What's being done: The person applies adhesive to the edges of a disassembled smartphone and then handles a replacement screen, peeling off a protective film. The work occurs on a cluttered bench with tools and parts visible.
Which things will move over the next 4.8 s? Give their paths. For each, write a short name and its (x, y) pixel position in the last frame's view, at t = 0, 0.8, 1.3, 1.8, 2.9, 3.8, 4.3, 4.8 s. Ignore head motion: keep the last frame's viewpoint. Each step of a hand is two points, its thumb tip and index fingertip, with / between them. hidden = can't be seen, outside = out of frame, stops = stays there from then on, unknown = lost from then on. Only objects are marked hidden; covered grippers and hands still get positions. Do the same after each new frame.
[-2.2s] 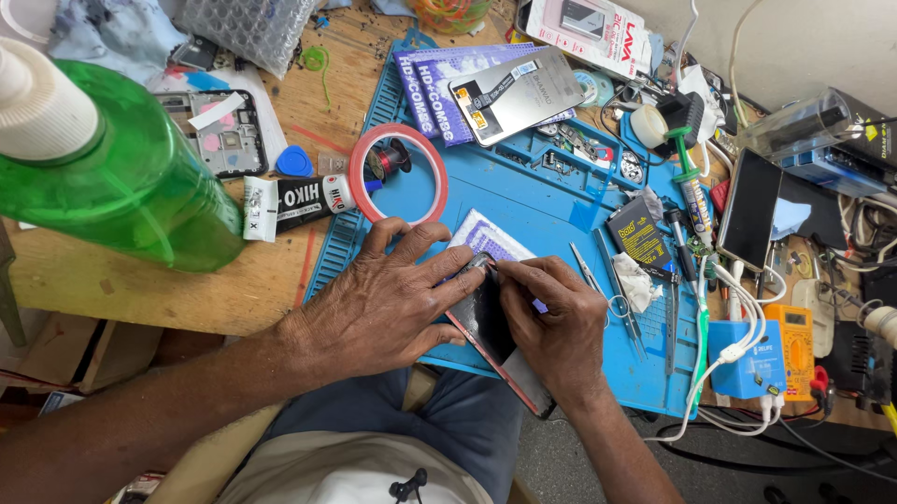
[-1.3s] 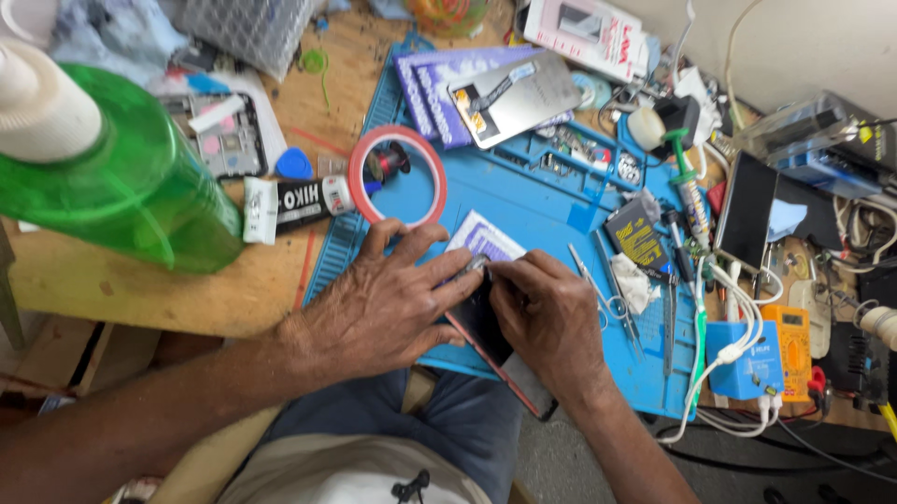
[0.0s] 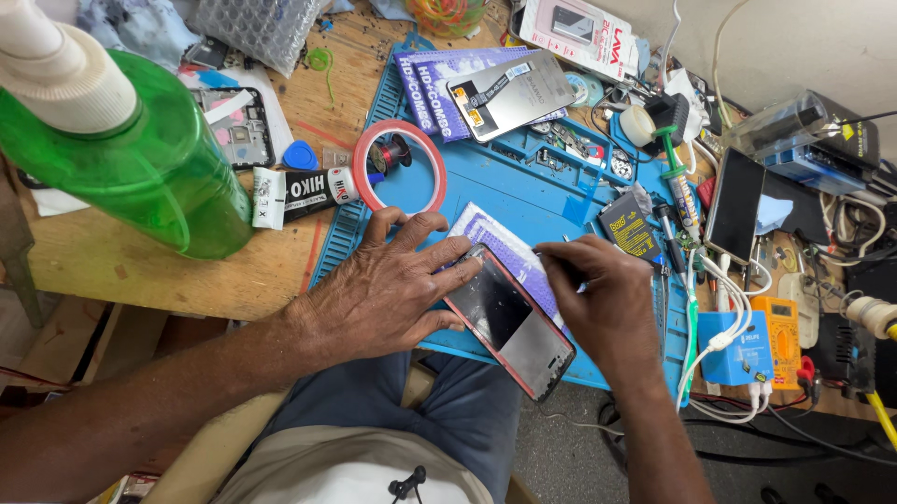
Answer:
red-edged phone frame: (507, 321) (490, 317) (489, 317) (489, 318) (486, 318) (487, 321) (487, 321) (500, 321)
small metal blade: (533, 251) (494, 260) (491, 261) (491, 258) (491, 259) (493, 260) (494, 258) (555, 267)
left hand: (461, 330)/(475, 262) (460, 331)/(476, 258) (462, 330)/(475, 258) (478, 264)/(478, 249) (474, 263)/(476, 247) (476, 262)/(478, 248) (475, 264)/(477, 244) (471, 259)/(471, 257)
right hand: (547, 260)/(541, 250) (505, 278)/(505, 264) (503, 278)/(502, 262) (504, 277)/(502, 264) (502, 272)/(504, 263) (504, 273)/(505, 263) (505, 269)/(506, 259) (561, 283)/(569, 272)

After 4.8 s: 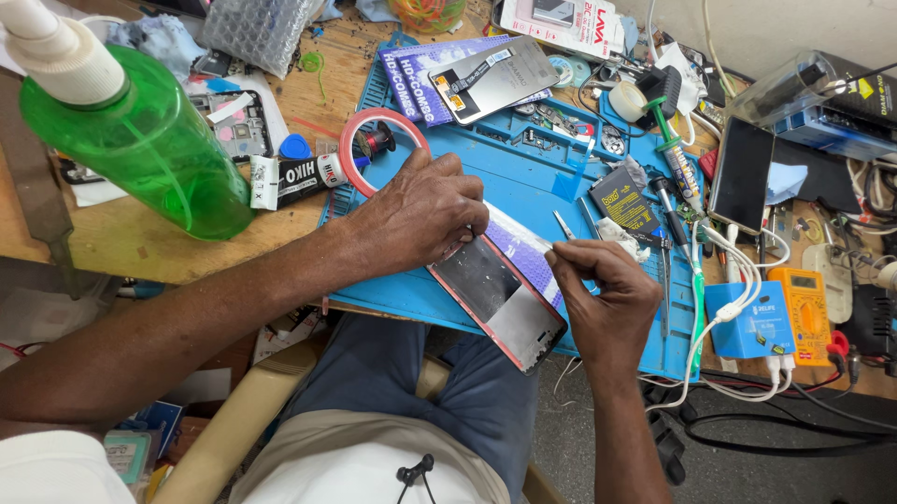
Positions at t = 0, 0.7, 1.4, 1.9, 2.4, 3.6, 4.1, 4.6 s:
red-edged phone frame: (496, 298) (479, 290) (480, 293) (480, 294) (480, 293) (495, 289) (493, 292) (511, 269)
small metal blade: (545, 242) (485, 236) (482, 235) (483, 234) (482, 235) (552, 260) (609, 317) (643, 334)
left hand: (465, 241)/(464, 239) (460, 241)/(474, 213) (469, 241)/(472, 229) (469, 242)/(475, 227) (468, 240)/(473, 231) (468, 185)/(463, 183) (447, 294)/(514, 209) (476, 288)/(501, 193)
right hand: (553, 257)/(559, 245) (498, 248)/(495, 237) (493, 245)/(491, 234) (495, 247)/(494, 235) (494, 245)/(492, 234) (556, 269)/(562, 257) (600, 334)/(615, 321) (628, 338)/(637, 317)

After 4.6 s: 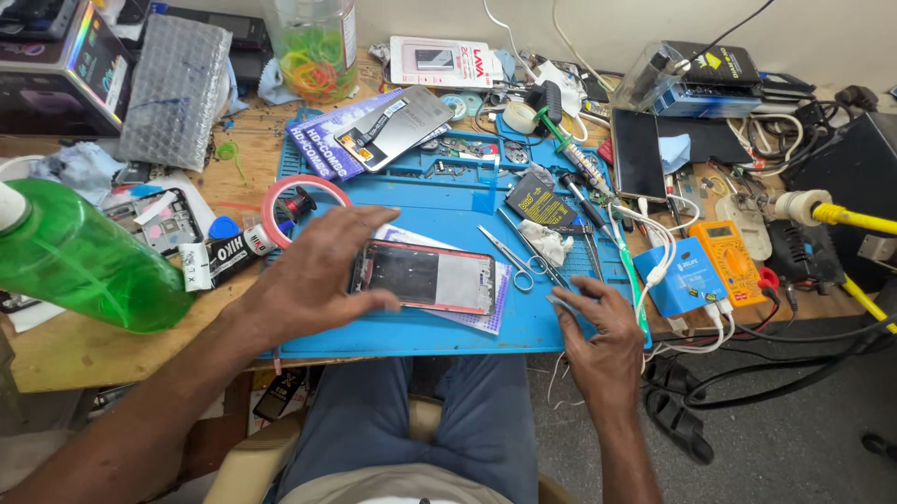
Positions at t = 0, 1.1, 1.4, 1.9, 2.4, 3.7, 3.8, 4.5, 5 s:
red-edged phone frame: (425, 277) (396, 266) stops
silver-backed replacement screen: (394, 127) (376, 118) (386, 114) (393, 114) (397, 241) (397, 263) (393, 269) (404, 326) (399, 339)
left hand: (395, 303)/(389, 212) (192, 400)/(194, 378) (201, 394)/(202, 380) (237, 399)/(239, 379) (371, 282)/(397, 245) (385, 278)/(390, 255) (380, 264)/(383, 244) (392, 258)/(395, 251) (387, 251)/(391, 266)
right hand: (558, 309)/(559, 288) (402, 156)/(379, 127) (392, 164)/(379, 135) (418, 148)/(399, 129) (445, 302)/(433, 293) (387, 311)/(427, 226) (387, 324)/(417, 243) (429, 261)/(435, 243) (420, 260)/(421, 258)

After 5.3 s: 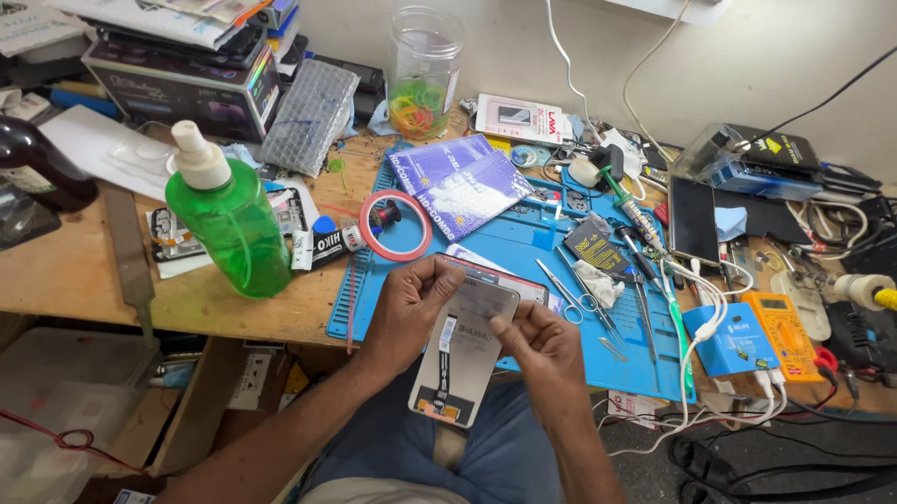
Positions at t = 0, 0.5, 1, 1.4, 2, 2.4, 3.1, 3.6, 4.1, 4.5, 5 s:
red-edged phone frame: (493, 281) (493, 281) (493, 281) (493, 281) (493, 281) (493, 281) (493, 281) (493, 281) (465, 273) (485, 292) (485, 292)
silver-backed replacement screen: (461, 351) (462, 369) (513, 204) (474, 179) (461, 171) stops
red tape roll: (395, 225) (395, 225) (395, 225) (395, 225) (375, 209) (358, 174) stops
black and white HIKO glue tube: (327, 245) (327, 245) (327, 245) (327, 245) hidden hidden (442, 415) (422, 388) (394, 382) (442, 394) (460, 415)
blue glue tube cap: hidden hidden hidden hidden hidden hidden (386, 410) (367, 369) (339, 363) (390, 447) (419, 442)
left hand: (461, 273)/(466, 288) (472, 302)/(475, 288) (372, 264)/(372, 237) (342, 318)/(343, 308) (365, 233)/(375, 235) (358, 239)/(367, 206) (412, 428)/(420, 392) (409, 403)/(412, 360) (379, 392)/(380, 354) (438, 428)/(438, 407) (445, 433)/(454, 400)
right hand: (498, 320)/(491, 312) (486, 346)/(483, 342) (545, 199)/(566, 169) (534, 179)/(549, 161) (557, 311)/(561, 293) (587, 327)/(594, 310) (471, 438)/(474, 387) (498, 381)/(486, 360) (477, 305)/(457, 296) (470, 410)/(464, 381) (482, 425)/(499, 379)

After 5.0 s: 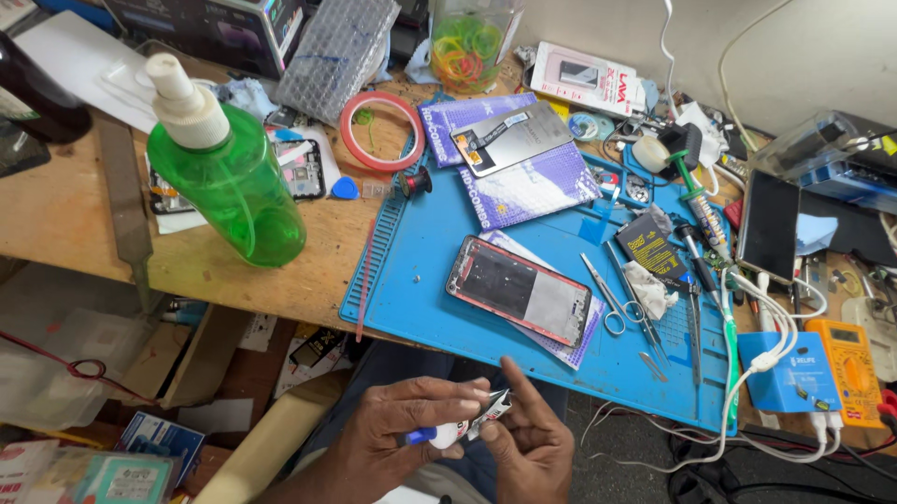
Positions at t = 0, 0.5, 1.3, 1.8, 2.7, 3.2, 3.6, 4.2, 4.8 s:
red-edged phone frame: (519, 291) (519, 291) (519, 291) (521, 284) (515, 276) (504, 278) (503, 277) (548, 273) (534, 279)
black and white HIKO glue tube: (469, 423) (479, 420) (569, 393) (630, 357) (572, 226) (545, 228) (538, 223) (651, 295) (622, 305)
blue glue tube cap: (419, 437) (422, 413) (415, 292) hidden hidden hidden hidden hidden hidden
left hand: (450, 440)/(465, 408) (414, 421)/(421, 399) (411, 293)/(405, 292) (452, 297)/(481, 189) (449, 176)/(519, 186) (436, 186)/(510, 196) (437, 187)/(512, 199) (500, 205)/(537, 194) (462, 184)/(528, 188)
right hand: (489, 420)/(514, 372) (498, 431)/(504, 401) (574, 402)/(594, 374) (629, 367)/(638, 334) (563, 243)/(569, 218) (541, 245)/(551, 224) (536, 240)/(547, 218) (664, 327)/(664, 301) (630, 302)/(629, 276)

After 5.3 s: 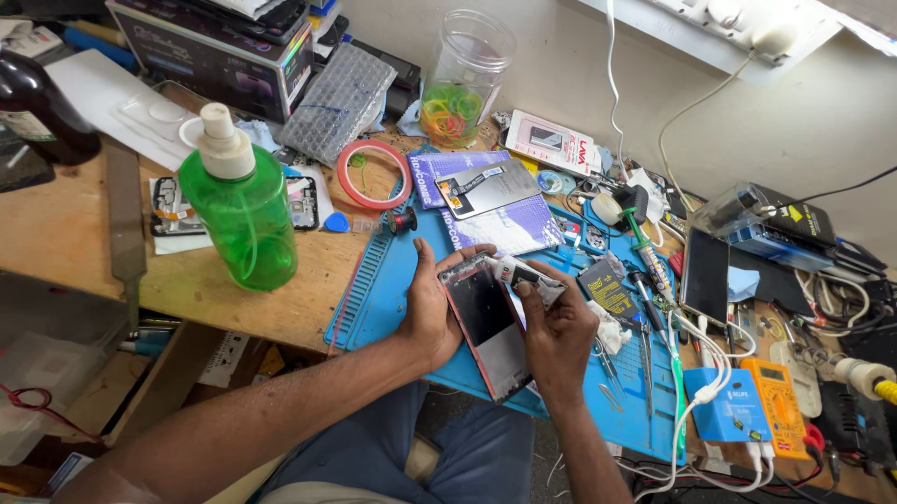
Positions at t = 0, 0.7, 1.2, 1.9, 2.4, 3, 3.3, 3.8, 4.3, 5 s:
left hand: (414, 237)/(490, 246) (414, 239)/(490, 249) (416, 240)/(491, 251) (419, 242)/(492, 252) (421, 242)/(491, 252) (421, 243)/(489, 252) (421, 244)/(489, 250) (424, 243)/(492, 253) (423, 245)/(491, 253) (431, 247)/(490, 251)

